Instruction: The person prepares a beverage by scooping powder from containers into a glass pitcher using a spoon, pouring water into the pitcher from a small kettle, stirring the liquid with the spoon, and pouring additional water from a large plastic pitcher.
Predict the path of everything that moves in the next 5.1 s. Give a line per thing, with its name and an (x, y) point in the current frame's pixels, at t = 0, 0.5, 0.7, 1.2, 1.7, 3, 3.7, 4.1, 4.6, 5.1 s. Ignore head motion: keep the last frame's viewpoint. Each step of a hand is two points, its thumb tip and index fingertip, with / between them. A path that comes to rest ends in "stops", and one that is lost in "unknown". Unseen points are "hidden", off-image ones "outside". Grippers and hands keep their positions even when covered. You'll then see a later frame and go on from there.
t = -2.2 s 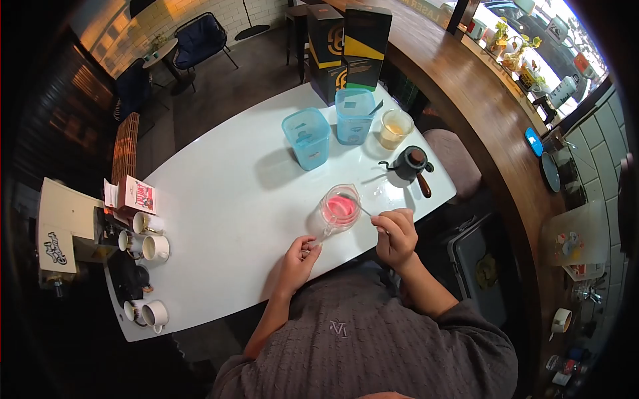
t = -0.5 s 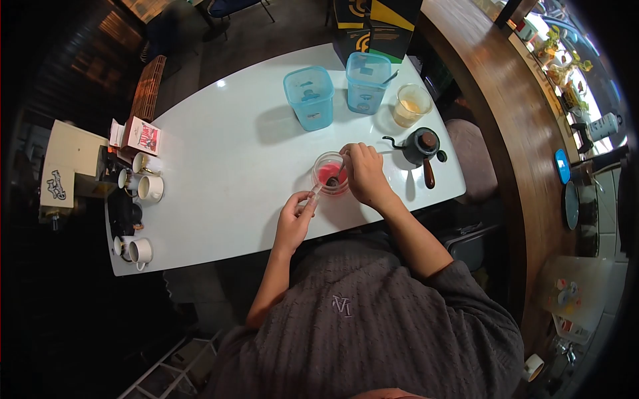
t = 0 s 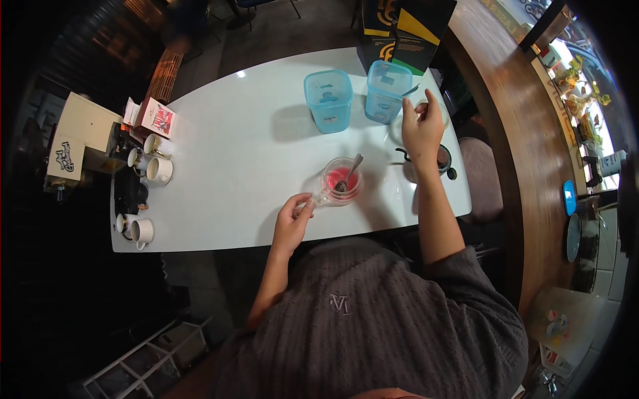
long dark serving spoon: (408, 92) (396, 92) (401, 90) (417, 84) (414, 136) (390, 86) (415, 82) (422, 94) (387, 180) (420, 92)
left hand: (311, 203)/(312, 197) (293, 202)/(295, 199) unknown
right hand: (405, 102)/(422, 92) (406, 80)/(406, 89) (417, 79)/(415, 84) (448, 83)/(441, 85) (463, 144)/(450, 139) (397, 76)/(399, 76) (445, 77)/(438, 80) (470, 101)/(459, 99) (426, 193)/(420, 188) (447, 101)/(442, 95)

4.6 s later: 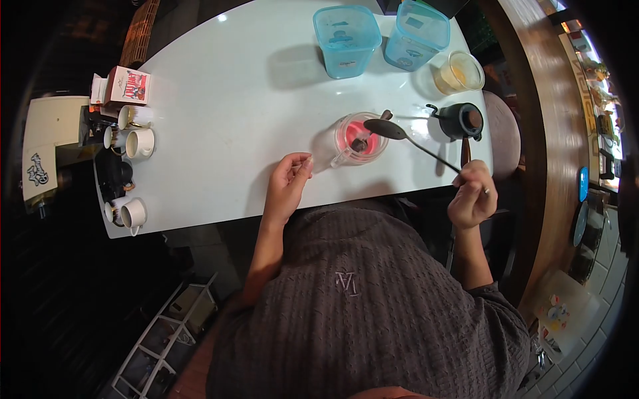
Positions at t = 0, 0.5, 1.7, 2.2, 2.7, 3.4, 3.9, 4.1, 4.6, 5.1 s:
long dark serving spoon: (427, 151) (476, 52) (460, 33) (472, 56) (435, 150) (433, 35) (443, 36) (459, 33) (475, 59) (430, 147)
left hand: (309, 163)/(311, 157) (305, 167)/(306, 162) (290, 175)/(293, 169) (298, 172)/(298, 167) (305, 166)/(308, 161) (285, 180)/(286, 175) (286, 183)/(287, 176) (290, 179)/(291, 174) (298, 171)/(300, 165) (309, 165)/(310, 160)
right hand: (477, 178)/(468, 168) (511, 74)/(503, 64) (498, 39)/(489, 39) (527, 79)/(512, 69) (476, 192)/(471, 179) (448, 25)/(449, 27) (470, 29)/(463, 31) (495, 37)/(487, 38) (529, 83)/(514, 74) (478, 176)/(469, 166)

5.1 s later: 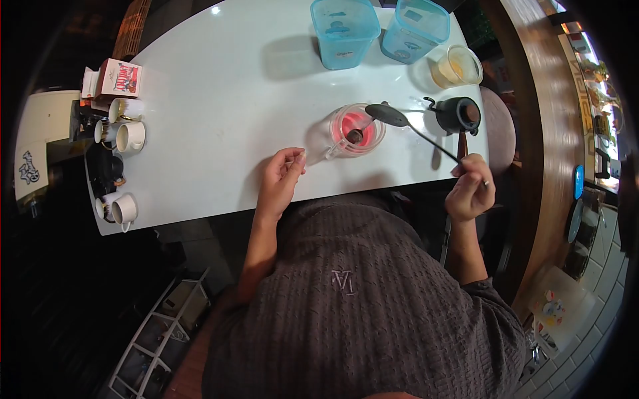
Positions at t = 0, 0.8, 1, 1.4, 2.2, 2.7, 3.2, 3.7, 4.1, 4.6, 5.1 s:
long dark serving spoon: (429, 140) (444, 37) (442, 37) (449, 37) stops
left hand: (304, 157)/(304, 152) (286, 168)/(287, 162) (289, 166)/(291, 160) (304, 156)/(305, 152) (299, 147)/(301, 144) (275, 149)/(281, 147) unknown
right hand: (478, 170)/(468, 160) (457, 29)/(455, 34) (447, 35)/(452, 37) (534, 149)/(532, 142) unknown

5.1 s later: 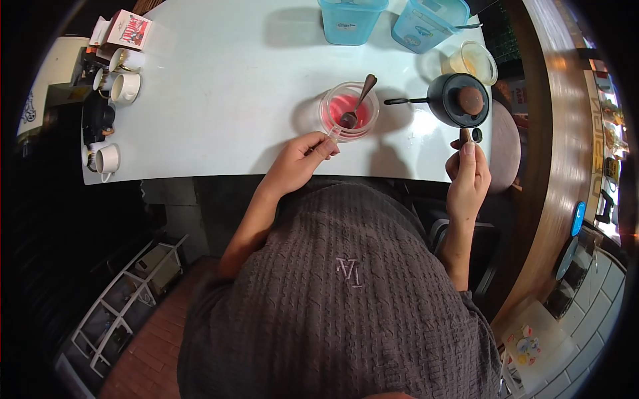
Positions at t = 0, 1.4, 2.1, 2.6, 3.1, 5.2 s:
black gooseneck kettle: (458, 101) (455, 97) (463, 83) (461, 78) (447, 87) (464, 77)
right hand: (470, 143)/(454, 143) (462, 141)/(451, 140) (470, 127)/(459, 122) (470, 123)/(457, 118) (458, 131)/(446, 131) (473, 123)/(460, 120)

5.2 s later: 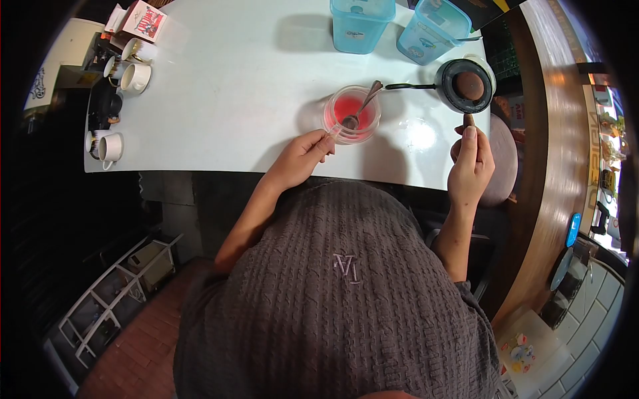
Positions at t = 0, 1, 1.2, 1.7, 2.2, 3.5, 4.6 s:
black gooseneck kettle: (463, 87) (448, 99) (445, 102) (460, 97) (462, 86) (451, 112) (452, 111)

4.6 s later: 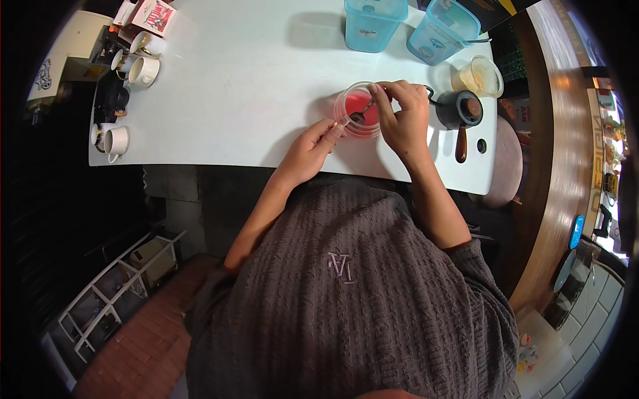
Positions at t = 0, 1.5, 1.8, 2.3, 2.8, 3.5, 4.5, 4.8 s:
small metal spoon: (367, 106) (366, 109) (378, 96) (381, 113) (375, 94) (372, 95) (377, 110) (378, 113)
left hand: (338, 128)/(344, 137) (339, 129)/(344, 135) (342, 129)/(343, 127) (353, 133)/(348, 129) (359, 135)/(351, 132) (361, 137)/(354, 135) stops
right hand: (374, 89)/(376, 87) (376, 106)/(374, 99) (393, 103)/(389, 96) (395, 107)/(394, 104) (389, 100)/(388, 92) (386, 101)/(386, 92) (389, 113)/(389, 107) (391, 109)/(391, 103)

